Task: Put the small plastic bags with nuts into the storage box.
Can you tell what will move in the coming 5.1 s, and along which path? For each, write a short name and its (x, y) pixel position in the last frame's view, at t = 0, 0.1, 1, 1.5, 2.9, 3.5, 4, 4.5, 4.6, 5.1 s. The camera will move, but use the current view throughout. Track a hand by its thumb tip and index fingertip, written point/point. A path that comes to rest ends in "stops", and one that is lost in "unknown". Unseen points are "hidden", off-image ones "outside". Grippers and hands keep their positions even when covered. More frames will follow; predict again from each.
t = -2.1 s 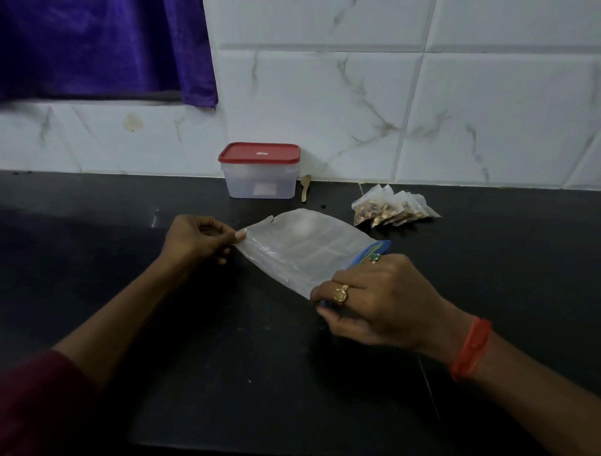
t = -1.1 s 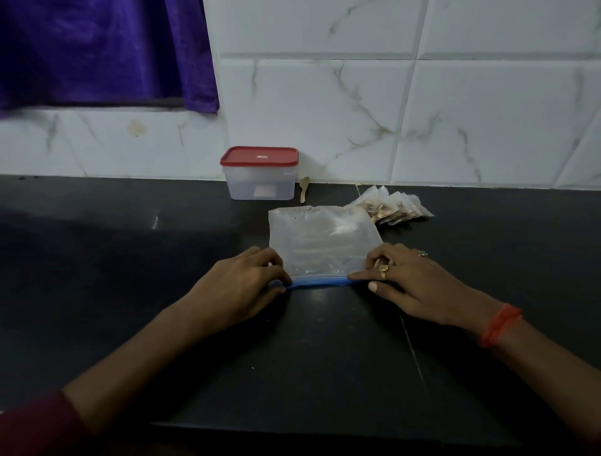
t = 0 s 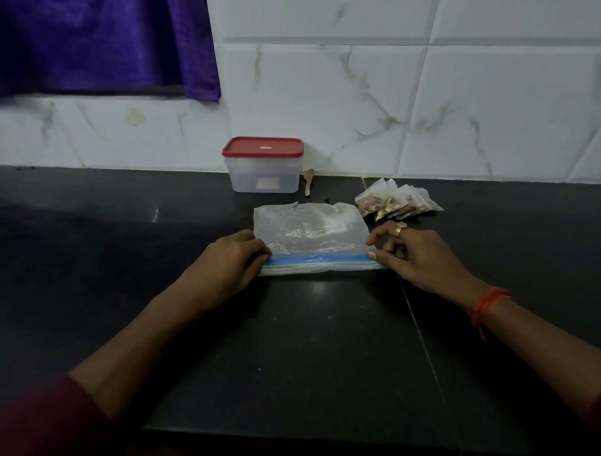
large clear zip bag with blue seal: (314, 240) (311, 240) (311, 244) (308, 246) (312, 253) (321, 236) (363, 166) (362, 171) (362, 174) (359, 178)
left hand: (267, 259)/(272, 252) (268, 265)/(272, 252) (270, 265)/(266, 257) (257, 262)/(259, 256) (256, 252)/(259, 242) (263, 236)/(262, 229) (317, 169)/(318, 165) (322, 168)/(322, 167) (322, 169)/(324, 165) (328, 169)/(337, 167)
right hand: (370, 252)/(370, 244) (366, 257)/(366, 249) (371, 266)/(364, 264) (368, 249)/(360, 244) (365, 256)/(359, 237) (374, 235)/(373, 228) (410, 159)/(399, 157) (389, 168)/(388, 165) (387, 172)/(386, 169) (384, 177)/(371, 173)

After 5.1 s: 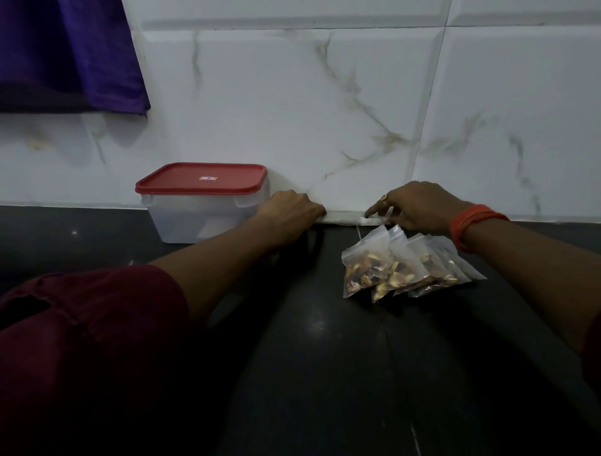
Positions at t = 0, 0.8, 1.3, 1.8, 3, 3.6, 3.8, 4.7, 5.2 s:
clear plastic storage box: (202, 214) (202, 214) (202, 214) (202, 214) (201, 252) (217, 412) (220, 416) (239, 388) (235, 364)
red box lid: (204, 179) (204, 179) (204, 179) (204, 179) (189, 197) (186, 340) (148, 373) (160, 368) (474, 256)
left hand: (304, 207)/(319, 202) (304, 219)/(310, 207) (305, 223)/(305, 210) (307, 222)/(311, 203) (84, 182)/(119, 217) (2, 424)/(73, 302) outside/(86, 289) outside/(147, 325) outside/(146, 311)
right hand: (386, 217)/(366, 211) (394, 217)/(369, 216) (407, 190)/(378, 195) (397, 193)/(369, 196) (244, 194)/(270, 200) (326, 331)/(328, 342) (226, 293)/(312, 217) outside/(76, 369) outside/(531, 66)

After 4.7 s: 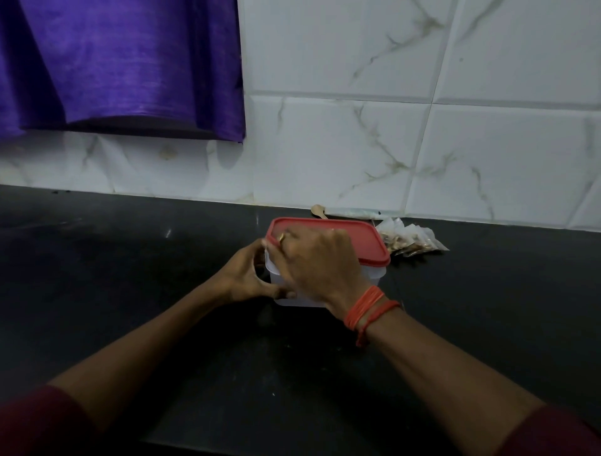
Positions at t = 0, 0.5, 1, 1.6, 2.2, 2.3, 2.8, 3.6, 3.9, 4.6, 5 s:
red box lid: (329, 240) (411, 205) (426, 296) stops
small plastic bag of nuts: (379, 238) (379, 238) (379, 238) (379, 238) (379, 238) (379, 238) (377, 237) (327, 188) (314, 194) (295, 254) (297, 259)
small plastic bag of nuts: (398, 241) (398, 241) (398, 241) (398, 241) (398, 241) (398, 241) (397, 230) (367, 171) (349, 203) (338, 258) (339, 263)
left hand: (291, 296)/(286, 249) (292, 292)/(285, 243) (282, 309)/(285, 247) (274, 192)/(289, 215) (366, 213)/(365, 209) (369, 219)/(368, 214) (374, 227)/(372, 223) (318, 172)/(321, 180) (303, 175)/(305, 177) (291, 237)/(284, 235) (288, 242)/(288, 235)
right hand: (272, 238)/(290, 247) (448, 133)/(440, 158) (466, 255)/(467, 275) (435, 215)/(442, 225) (397, 217)/(390, 215) (400, 219)/(391, 218) (399, 209)/(386, 207) (386, 151)/(377, 162) (370, 175)/(358, 184) (355, 229)/(354, 239) (362, 239)/(371, 246)

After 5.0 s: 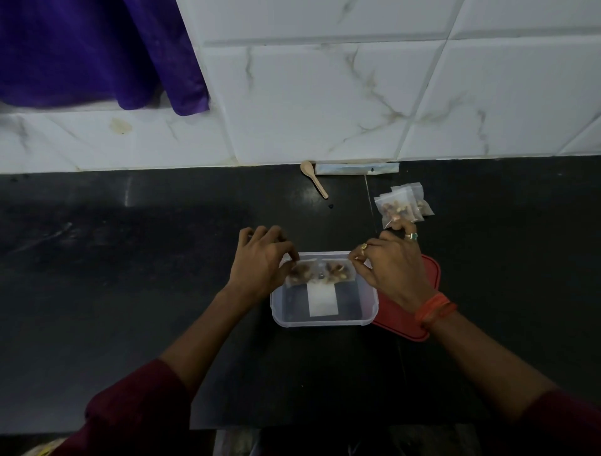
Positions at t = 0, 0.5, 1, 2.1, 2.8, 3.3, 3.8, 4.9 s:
small plastic bag of nuts: (393, 209) (393, 209) (396, 209) (371, 204) (299, 282) (304, 288) (300, 280) (297, 273)
small plastic bag of nuts: (408, 203) (408, 203) (413, 202) (405, 216) (335, 261) (340, 294) (331, 286) (331, 272)
left hand: (291, 265)/(291, 259) (331, 229)/(327, 221) (379, 198)/(384, 193) (362, 194)/(361, 187) (287, 280)/(286, 273) (292, 281)/(287, 272) (288, 267)/(287, 260) (339, 234)/(334, 222)
right hand: (356, 257)/(364, 262) (379, 233)/(377, 232) (425, 198)/(419, 190) (412, 203)/(411, 199) (350, 251)/(341, 240) (353, 288)/(344, 287) (339, 276)/(333, 270) (381, 216)/(378, 211)

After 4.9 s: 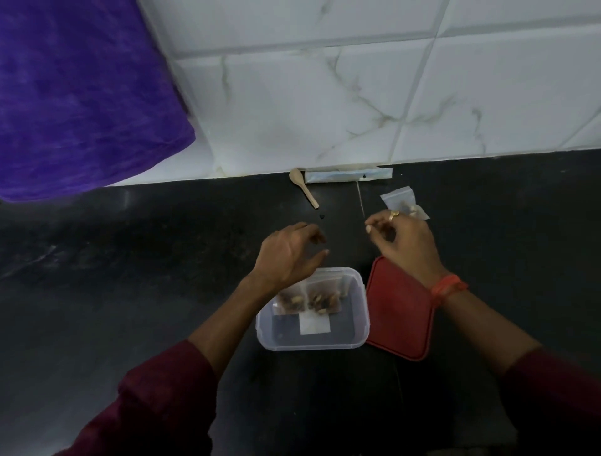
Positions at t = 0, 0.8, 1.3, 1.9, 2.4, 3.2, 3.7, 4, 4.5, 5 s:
clear plastic storage box: (313, 310) (309, 312) (310, 311) (312, 309) (292, 299) (296, 299) (299, 297) (303, 297) stops
red box lid: (400, 308) (400, 308) (400, 308) (400, 308) (400, 308) (400, 308) (400, 308) (400, 308) (397, 308) (388, 303)
small plastic bag of nuts: (404, 204) (398, 208) (380, 238) (355, 265) (358, 265) (291, 267) (277, 301) stops
left hand: (327, 251)/(322, 238) (331, 265)/(337, 268) (277, 273)/(288, 268) (270, 274)/(283, 271) (251, 269)/(265, 270) (248, 266)/(264, 266) (243, 262)/(267, 263) (251, 263)/(271, 264) (266, 264)/(276, 264) (261, 268)/(271, 261)
right hand: (371, 230)/(368, 224) (402, 204)/(397, 190) (376, 231)/(377, 222) (362, 283)/(345, 243) (355, 290)/(350, 256) (305, 258)/(297, 249) (278, 290)/(273, 280) (343, 255)/(338, 244) (415, 303)/(434, 304) (409, 283)/(419, 277)

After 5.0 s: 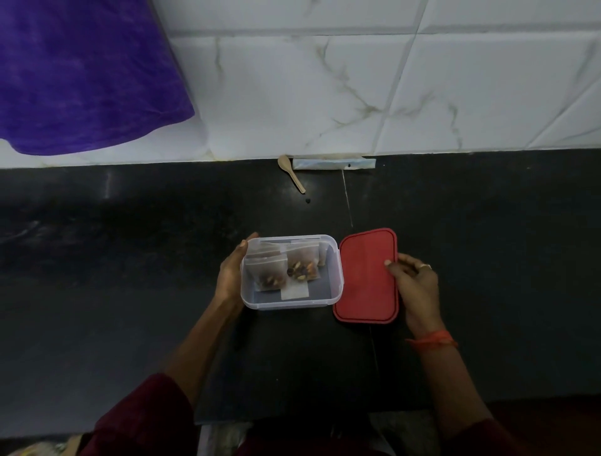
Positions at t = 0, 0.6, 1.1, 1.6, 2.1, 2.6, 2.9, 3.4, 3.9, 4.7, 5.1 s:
clear plastic storage box: (292, 273) (289, 285) (290, 284) stops
red box lid: (366, 276) (297, 257) (290, 266) (292, 269) (293, 268) (292, 272) (291, 272) (291, 270) (292, 268) (289, 263) (289, 262)
left hand: (249, 243)/(259, 238) (240, 242)/(262, 240) (248, 251)/(257, 239) (247, 235)/(258, 237) (250, 234)/(260, 249) (246, 252)/(249, 261) (243, 293)/(245, 304) (250, 292)/(250, 297) (271, 293)/(261, 302) (257, 259)/(248, 243) (283, 257)/(281, 232)
right hand: (386, 260)/(396, 255) (292, 280)/(284, 266) (300, 274)/(295, 266) (328, 227)/(323, 240) (323, 228)/(319, 248) (335, 233)/(326, 245) (339, 275)/(340, 282) (333, 287)/(338, 283) (310, 285)/(339, 280) (304, 258)/(316, 230) (287, 264)/(291, 229)

